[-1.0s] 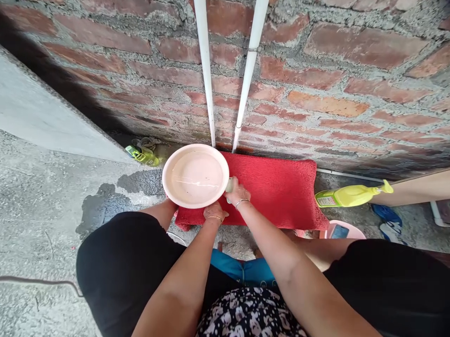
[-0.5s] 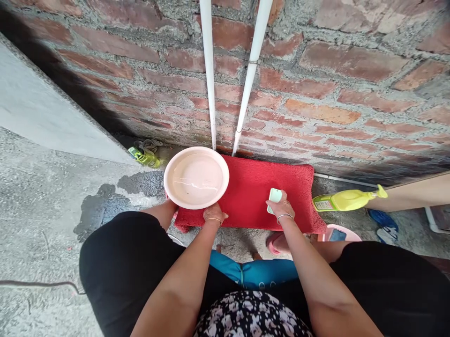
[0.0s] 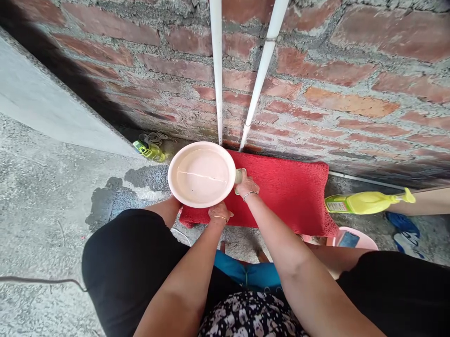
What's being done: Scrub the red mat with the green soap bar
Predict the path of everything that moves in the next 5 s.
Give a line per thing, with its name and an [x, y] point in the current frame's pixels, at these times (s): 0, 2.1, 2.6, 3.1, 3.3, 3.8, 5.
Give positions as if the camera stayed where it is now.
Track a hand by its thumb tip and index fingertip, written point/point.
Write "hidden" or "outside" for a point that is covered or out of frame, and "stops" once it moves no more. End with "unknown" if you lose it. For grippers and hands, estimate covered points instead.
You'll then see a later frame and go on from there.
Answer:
pale green soap bar: [240, 176] [238, 167] [294, 185] [240, 158] [270, 161] [309, 194] [277, 203]
right hand: [231, 183]/[241, 170] [234, 174]/[241, 164] [285, 184]/[297, 181] [237, 167]/[244, 156] [266, 170]/[272, 160] [302, 197]/[313, 192] [276, 214]/[279, 199]

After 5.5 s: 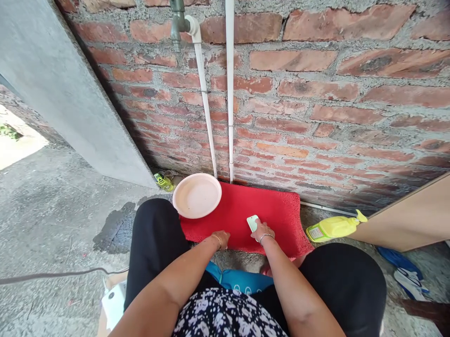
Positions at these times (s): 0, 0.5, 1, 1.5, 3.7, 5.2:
pale green soap bar: [254, 224] [254, 224] [254, 225] [254, 223] [279, 224] [292, 225]
left hand: [224, 249]/[228, 241] [225, 251]/[229, 243] [225, 252]/[229, 243] [222, 238]/[223, 232] [217, 238]/[212, 226] [217, 238]/[212, 226]
right hand: [254, 236]/[256, 222] [253, 237]/[256, 223] [254, 237]/[257, 223] [255, 233]/[257, 222] [274, 229]/[283, 223] [281, 226]/[292, 225]

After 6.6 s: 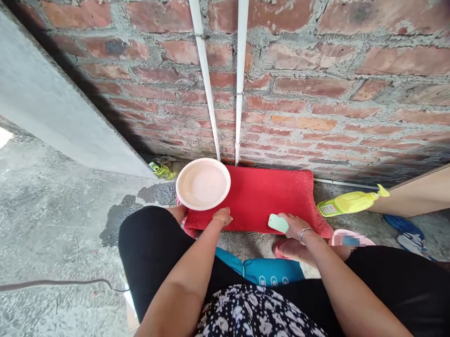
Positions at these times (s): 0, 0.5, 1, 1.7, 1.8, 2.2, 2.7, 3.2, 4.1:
pale green soap bar: [278, 224] [238, 218] [258, 220] [287, 222] [280, 219] [241, 214] [276, 208] [293, 212] [303, 210]
left hand: [230, 219]/[230, 215] [223, 213]/[223, 211] [222, 213]/[222, 211] [221, 213]/[218, 209] [221, 212]/[218, 209] [220, 211]/[221, 210] [225, 211]/[226, 211] stops
right hand: [287, 233]/[276, 217] [243, 231]/[240, 212] unknown

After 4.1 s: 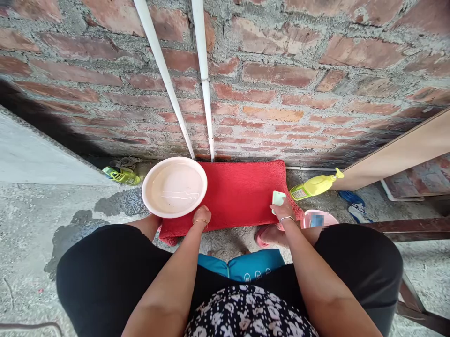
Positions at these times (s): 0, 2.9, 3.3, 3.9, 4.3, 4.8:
pale green soap bar: [278, 200] [253, 208] [220, 219] [248, 219] [221, 231] [228, 203]
left hand: [206, 212]/[208, 212] [203, 213]/[204, 212] [210, 208]/[212, 207] [209, 211]/[211, 210] [206, 212]/[208, 211] [200, 217]/[198, 214]
right hand: [267, 205]/[277, 197] [254, 217]/[257, 204] [227, 230]/[220, 213] [259, 223]/[246, 212] [228, 226]/[216, 223] [232, 215]/[232, 197]

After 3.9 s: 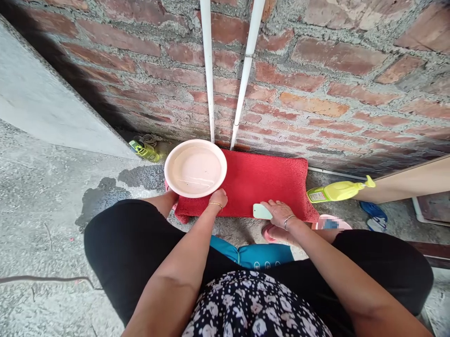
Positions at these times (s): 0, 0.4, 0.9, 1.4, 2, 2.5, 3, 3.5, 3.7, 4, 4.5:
pale green soap bar: [262, 212] [233, 217] [245, 193] [236, 188] [294, 195] [257, 187] [248, 183] [280, 184] [251, 179] [254, 181] hidden
left hand: [225, 197]/[226, 197] [222, 198]/[223, 197] [214, 201]/[213, 198] [215, 200]/[214, 197] [221, 198]/[222, 197] [226, 204]/[226, 203] [225, 203]/[227, 204] [222, 200]/[219, 195] [226, 200]/[217, 188] [230, 201]/[216, 187] [231, 209]/[218, 187]
right hand: [273, 217]/[261, 204] [242, 214]/[230, 210] [247, 204]/[249, 188] [235, 198]/[238, 182] [286, 200]/[299, 192] [254, 197]/[260, 183] [247, 192]/[250, 181] [272, 188]/[281, 182] [248, 187]/[253, 176] [254, 190]/[257, 179] unknown

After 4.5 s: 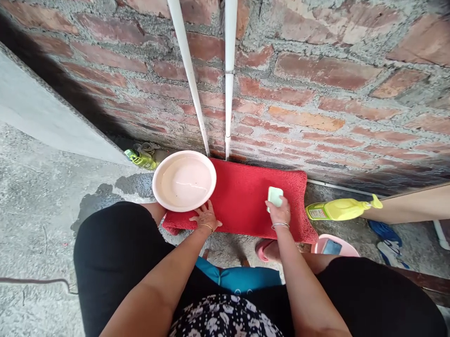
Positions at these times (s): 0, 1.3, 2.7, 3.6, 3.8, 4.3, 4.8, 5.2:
pale green soap bar: hidden [273, 205] [264, 190] [266, 194] stops

